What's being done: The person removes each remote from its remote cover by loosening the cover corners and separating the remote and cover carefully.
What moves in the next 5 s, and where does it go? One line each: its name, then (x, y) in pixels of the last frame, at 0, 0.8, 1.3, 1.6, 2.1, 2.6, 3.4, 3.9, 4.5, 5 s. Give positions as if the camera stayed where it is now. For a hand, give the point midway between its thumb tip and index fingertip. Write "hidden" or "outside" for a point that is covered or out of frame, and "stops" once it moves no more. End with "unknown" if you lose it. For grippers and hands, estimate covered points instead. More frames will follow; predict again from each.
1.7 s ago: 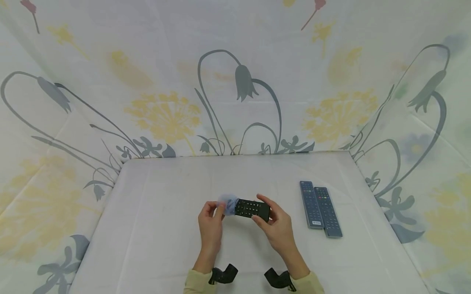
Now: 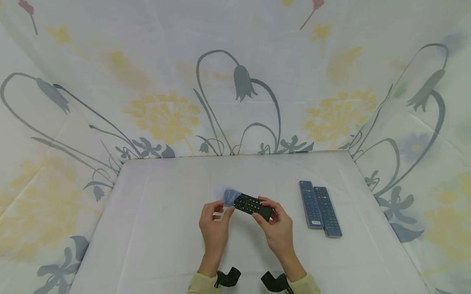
translucent remote cover: (230, 196) (227, 198) (226, 198) (226, 199) (228, 200) (226, 199) (219, 204) (223, 199) (220, 201) (220, 203)
left hand: (233, 204) (228, 205) (223, 204) (222, 206) (222, 203) (222, 203) (213, 203) (221, 202) stops
right hand: (258, 207) (255, 209) (254, 209) (255, 210) (259, 206) (260, 205) (262, 206) (265, 204) stops

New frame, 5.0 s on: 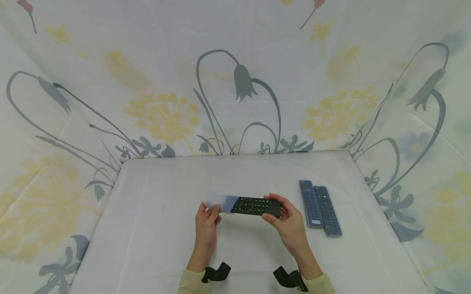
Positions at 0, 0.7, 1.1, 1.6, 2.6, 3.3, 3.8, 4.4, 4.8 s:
short black remote: (252, 206) (251, 208) (253, 208) (254, 210) (267, 205) (265, 208) (265, 210) (262, 216) (261, 217)
translucent remote cover: (220, 203) (218, 204) (217, 205) (217, 206) (210, 209) (210, 209) (213, 207) stops
left hand: (220, 203) (217, 203) (217, 203) (215, 202) (211, 206) (207, 206) (211, 198) (210, 194) (208, 196)
right hand: (268, 205) (266, 207) (269, 207) (269, 208) (282, 203) (280, 203) (280, 205) (275, 207) (273, 205)

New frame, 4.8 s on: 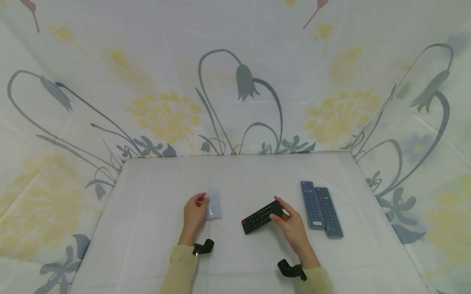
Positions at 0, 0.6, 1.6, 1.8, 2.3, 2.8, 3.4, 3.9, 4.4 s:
short black remote: (262, 217) (256, 211) (235, 212) (235, 210) (232, 207) (230, 207) stops
right hand: (274, 206) (269, 199) (243, 194) (242, 192) (239, 189) (237, 190) (234, 194) stops

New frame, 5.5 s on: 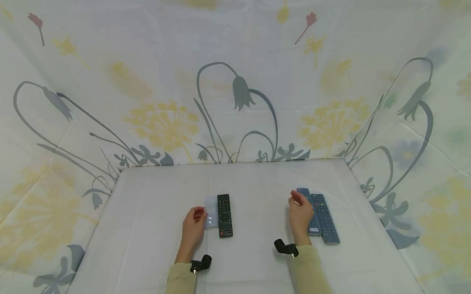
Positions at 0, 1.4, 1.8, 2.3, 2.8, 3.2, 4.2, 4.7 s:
long remote in bluish cover: (311, 209) (307, 211) (307, 212) (302, 212) (290, 213) (281, 217) (260, 229) (259, 229)
left hand: (207, 210) (207, 210) (202, 205) (206, 204) (213, 205) (223, 207) (242, 209) (240, 211)
right hand: (293, 194) (305, 207) (305, 208) (302, 209) (291, 211) (281, 214) (262, 223) (260, 220)

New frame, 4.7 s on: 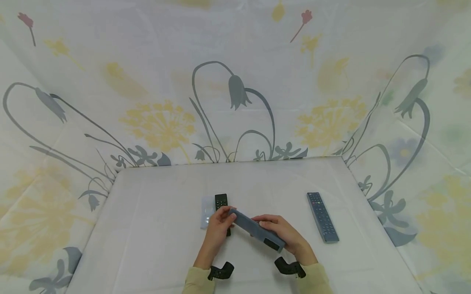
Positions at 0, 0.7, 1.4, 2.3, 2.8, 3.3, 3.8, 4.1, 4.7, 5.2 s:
long remote in bluish cover: (257, 229) (251, 215) (256, 209) (255, 226) (253, 225) stops
left hand: (238, 211) (230, 209) (240, 216) (241, 209) (247, 206) (248, 203) (245, 205) (242, 207) (248, 206) (247, 204)
right hand: (258, 220) (272, 205) (273, 199) (260, 205) (257, 205) (256, 206) (254, 205) stops

